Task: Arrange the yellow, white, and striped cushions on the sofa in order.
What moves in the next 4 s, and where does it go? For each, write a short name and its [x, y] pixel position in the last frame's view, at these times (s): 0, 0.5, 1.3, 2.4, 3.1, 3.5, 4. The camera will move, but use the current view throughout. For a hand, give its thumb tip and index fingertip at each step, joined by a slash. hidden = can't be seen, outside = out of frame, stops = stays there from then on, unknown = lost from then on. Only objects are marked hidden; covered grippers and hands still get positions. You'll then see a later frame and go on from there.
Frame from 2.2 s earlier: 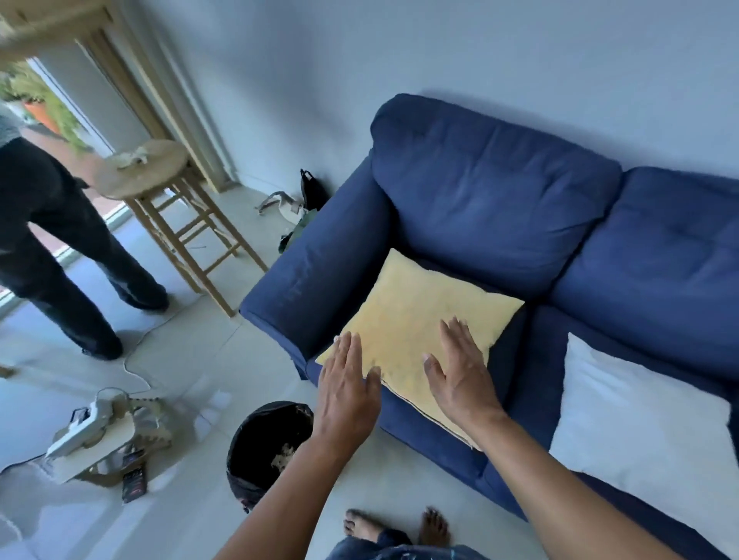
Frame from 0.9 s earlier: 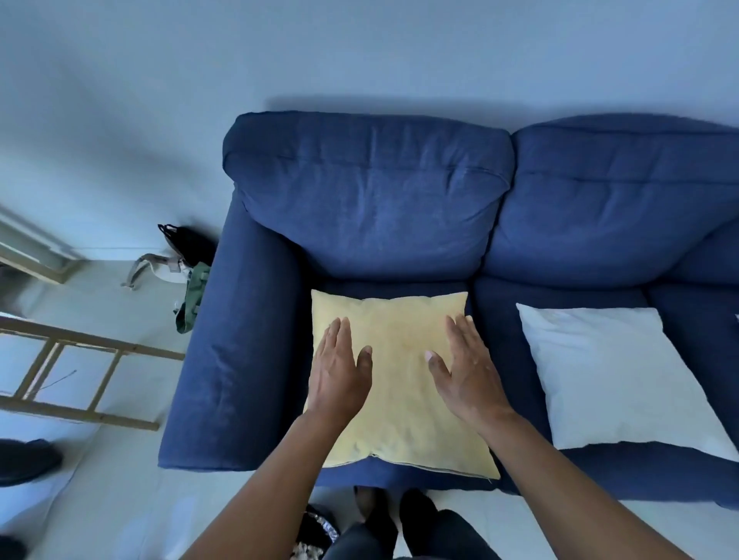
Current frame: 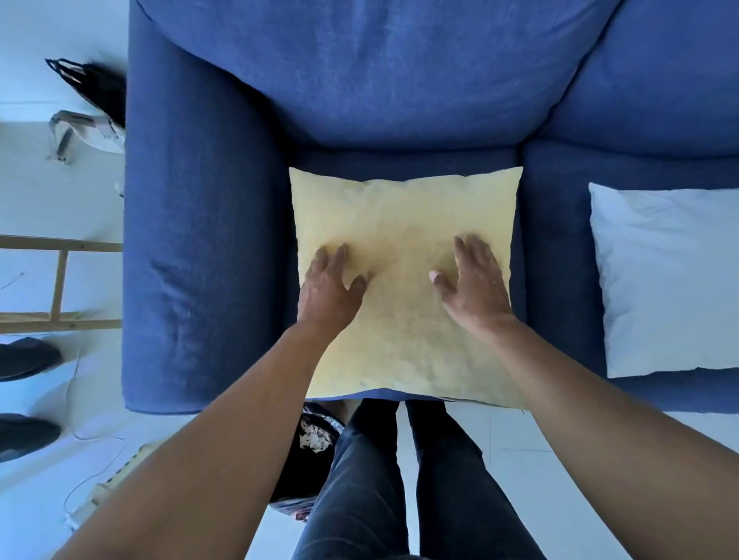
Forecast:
yellow cushion: [404, 281] [406, 283] [420, 96] [403, 128] [376, 125] stops
left hand: [364, 274]/[339, 245] [349, 230]/[326, 248] [316, 138]/[288, 107] [249, 17]/[245, 41] [603, 212]/[573, 172] outside outside
right hand: [436, 269]/[461, 237] [458, 223]/[487, 240] [535, 97]/[555, 81] [575, 26]/[586, 22] outside outside outside

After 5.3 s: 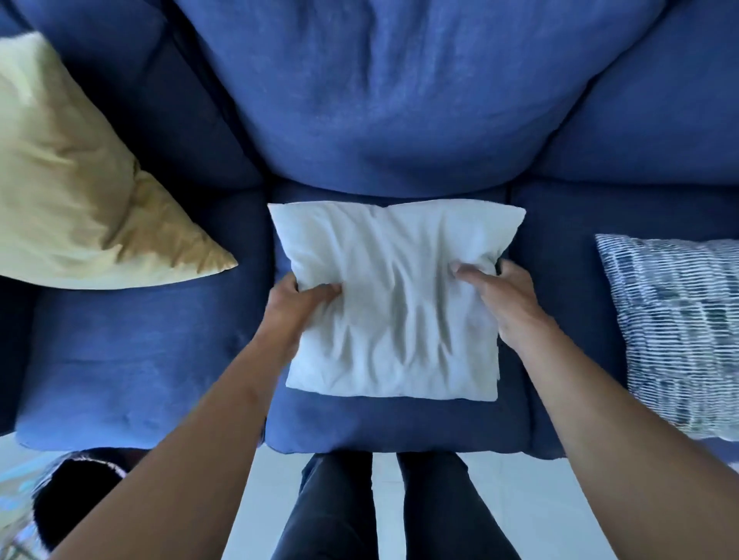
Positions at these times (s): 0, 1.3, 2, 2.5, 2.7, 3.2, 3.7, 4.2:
white cushion: [396, 298] [395, 174] [378, 177] stops
left hand: [340, 283]/[327, 271] [315, 156]/[280, 150] [645, 524]/[605, 412] outside outside outside outside/[710, 305] [680, 292]/[630, 301]
right hand: [455, 260]/[471, 260] [580, 139]/[589, 130] outside outside outside outside outside outside

